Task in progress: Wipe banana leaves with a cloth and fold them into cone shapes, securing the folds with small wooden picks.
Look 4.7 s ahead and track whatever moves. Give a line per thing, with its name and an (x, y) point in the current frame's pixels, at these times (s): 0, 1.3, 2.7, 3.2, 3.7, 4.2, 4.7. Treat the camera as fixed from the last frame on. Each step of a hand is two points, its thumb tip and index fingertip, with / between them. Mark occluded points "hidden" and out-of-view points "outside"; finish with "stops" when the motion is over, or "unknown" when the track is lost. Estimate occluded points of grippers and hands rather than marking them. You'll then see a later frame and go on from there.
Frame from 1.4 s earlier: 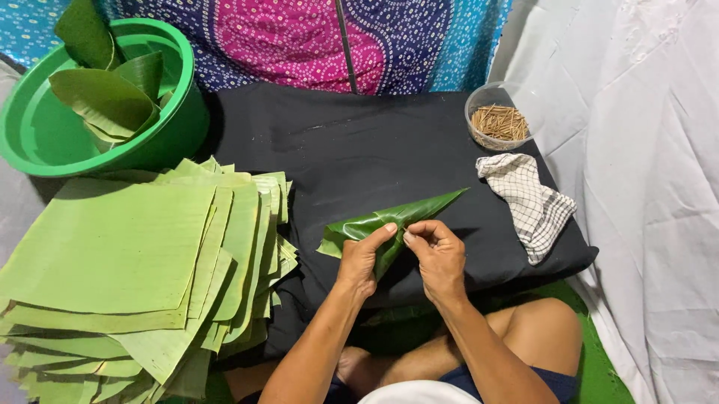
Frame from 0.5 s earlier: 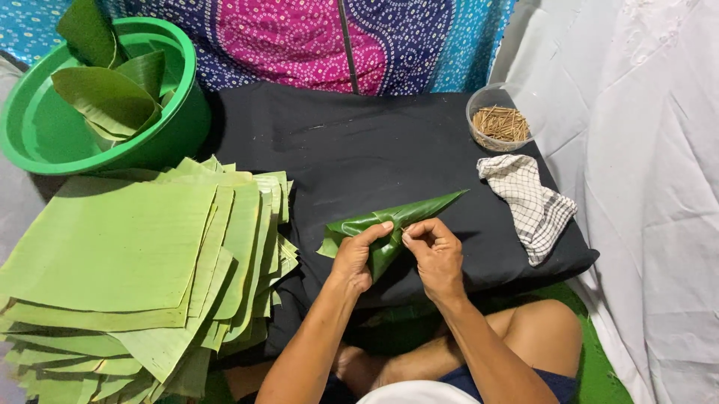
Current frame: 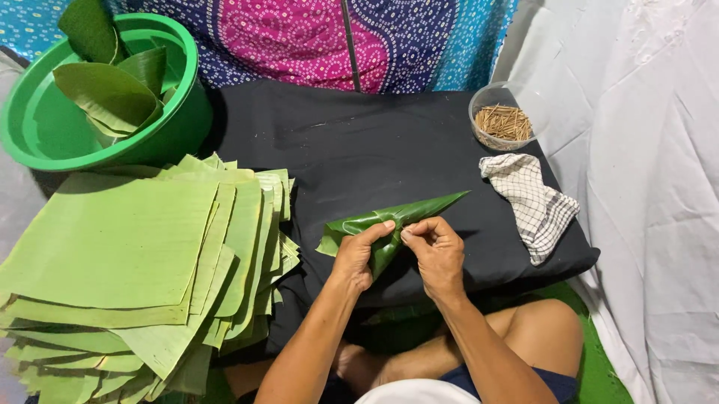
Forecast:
folded banana leaf cone: (386, 223) (374, 219) (373, 196) (393, 235) (375, 265) (377, 267) (385, 217)
left hand: (394, 226)/(386, 228) (390, 256)/(398, 255) (386, 236)/(363, 208) (381, 265)/(365, 219) (355, 265)/(375, 254) (351, 309)/(370, 269) (392, 269)/(340, 203)
right hand: (402, 234)/(413, 233) (412, 241)/(414, 215) (399, 246)/(412, 212) (409, 245)/(433, 190) (413, 272)/(393, 272) (414, 289)/(395, 285) (413, 234)/(423, 199)

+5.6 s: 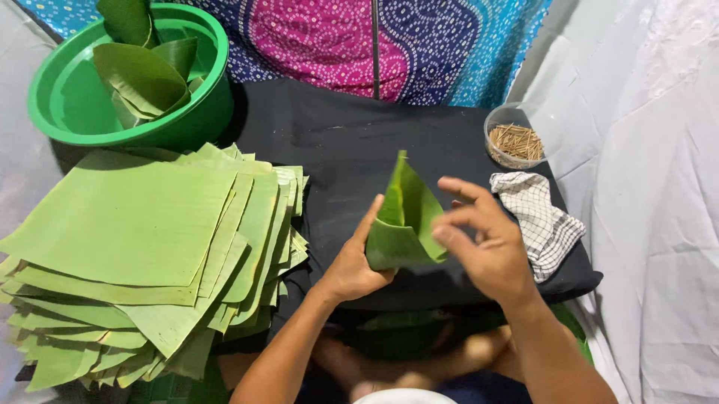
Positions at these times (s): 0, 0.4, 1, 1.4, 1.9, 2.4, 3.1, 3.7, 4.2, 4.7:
folded banana leaf cone: (404, 222) (415, 275) (407, 290) (402, 262) (407, 257) (407, 217) (391, 189) (411, 183) (428, 181) (385, 201)
left hand: (393, 270)/(380, 191) (380, 327)/(414, 265) (364, 327)/(396, 290) (365, 316)/(393, 262) (374, 314)/(395, 258) (378, 273)/(386, 226) (388, 232)/(383, 229) (410, 251)/(397, 220) (397, 276)/(394, 251) (380, 234)/(363, 203)
right hand: (433, 235)/(433, 229) (409, 234)/(407, 193) (419, 238)/(413, 238) (430, 221)/(418, 201) (449, 188)/(444, 178) (433, 200)/(427, 198) (408, 221)/(430, 170) (410, 213)/(427, 195) (426, 203)/(440, 190) (396, 240)/(407, 196)

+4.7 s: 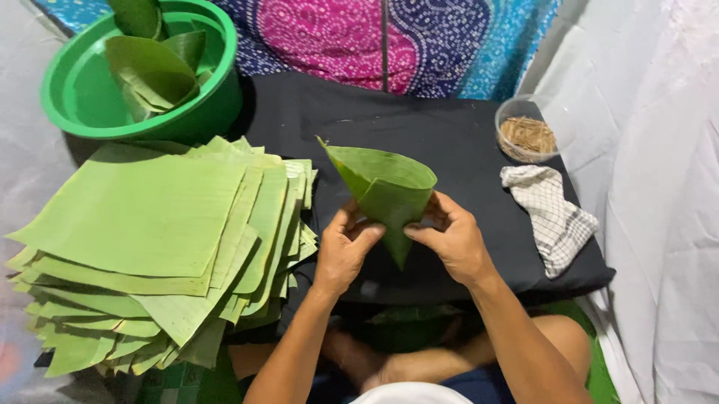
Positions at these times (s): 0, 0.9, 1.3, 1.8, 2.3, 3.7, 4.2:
folded banana leaf cone: (389, 196) (323, 167) (224, 99) (93, 14) (136, 51) (167, 65) (164, 75)
rectangular banana leaf sheet: (137, 211) (137, 211) (137, 211) (137, 211) (137, 211) (137, 211) (173, 200)
left hand: (384, 229)/(366, 198) (317, 210)/(288, 160) (223, 146)/(196, 103) (73, 40)/(77, 17) (58, 56)/(89, 25) (139, 70)/(128, 60) (90, 201)/(71, 186)
right hand: (399, 235)/(411, 191) (352, 215)/(353, 168) (265, 153)/(258, 107) (173, 63)/(156, 29) (201, 81)/(190, 48) (256, 165)/(259, 155) (263, 170)/(274, 155)

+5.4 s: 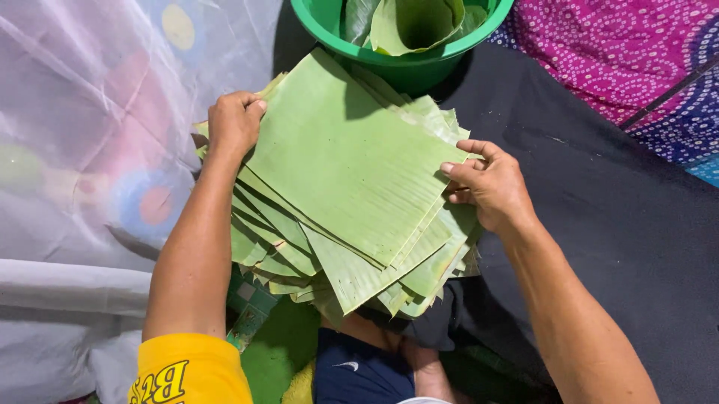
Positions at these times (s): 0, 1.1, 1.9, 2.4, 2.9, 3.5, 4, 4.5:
rectangular banana leaf sheet: (351, 157) (378, 181) (626, 340) (589, 313) (611, 306) (626, 292) (658, 311) (612, 305)
left hand: (262, 104)/(262, 100) (272, 138)/(273, 129) (479, 265)/(500, 254) (526, 331)/(529, 314) (519, 369)/(507, 323) (508, 358)/(483, 314) (525, 315)/(487, 260) (506, 282)/(504, 245)
right hand: (445, 168)/(462, 147) (471, 178)/(476, 171) outside (667, 392)/(697, 380) outside/(650, 391) (577, 397)/(593, 365) (616, 387)/(630, 379) outside

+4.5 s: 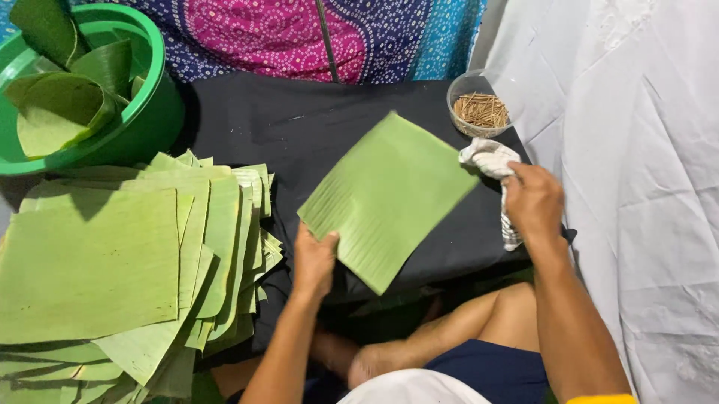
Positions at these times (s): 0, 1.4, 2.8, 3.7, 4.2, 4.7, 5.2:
rectangular banana leaf sheet: (385, 199) (399, 218) (398, 209) (394, 211) (397, 211) (399, 122) (377, 185)
white checkered cloth: (503, 183) (454, 183) (415, 223) (437, 199) (490, 200) (504, 201) (502, 203)
left hand: (338, 235)/(320, 209) (319, 216)/(320, 207) (313, 212)/(314, 204) (316, 215)/(315, 204) (314, 215)/(314, 205) (300, 188)/(299, 161) (305, 247)/(298, 226)
right hand: (509, 181)/(508, 167) (418, 174)/(427, 147) (380, 222)/(382, 194) (396, 199)/(401, 175) (455, 194)/(455, 171) (481, 190)/(484, 166) (476, 189)/(480, 169)

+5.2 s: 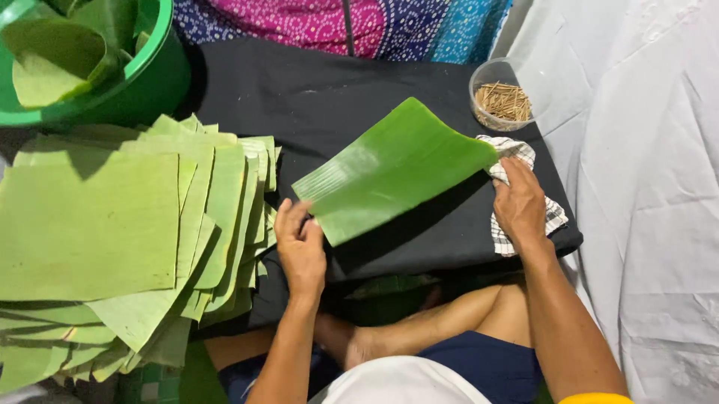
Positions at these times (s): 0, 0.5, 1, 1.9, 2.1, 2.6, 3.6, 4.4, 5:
rectangular banana leaf sheet: (395, 168) (408, 171) (414, 171) (413, 190) (422, 186) (413, 188) (410, 192) (432, 135) (400, 186)
white checkered cloth: (521, 196) (525, 195) (532, 197) (470, 187) (369, 232) (483, 171) (460, 164) (537, 198) (525, 188)
left hand: (316, 227)/(310, 204) (353, 223)/(315, 212) (355, 243)/(343, 229) (348, 229)/(336, 206) (337, 215)/(335, 208) (345, 225)/(335, 206) (342, 225)/(336, 205) (322, 212)/(338, 207) (369, 232)/(357, 203)
right hand: (494, 181)/(502, 160) (500, 182)/(505, 160) (506, 184)/(510, 161) (472, 183)/(481, 153) (346, 222)/(345, 199) (459, 165)/(469, 140) (435, 157)/(441, 135) (548, 145)/(527, 138) (479, 207)/(477, 193)

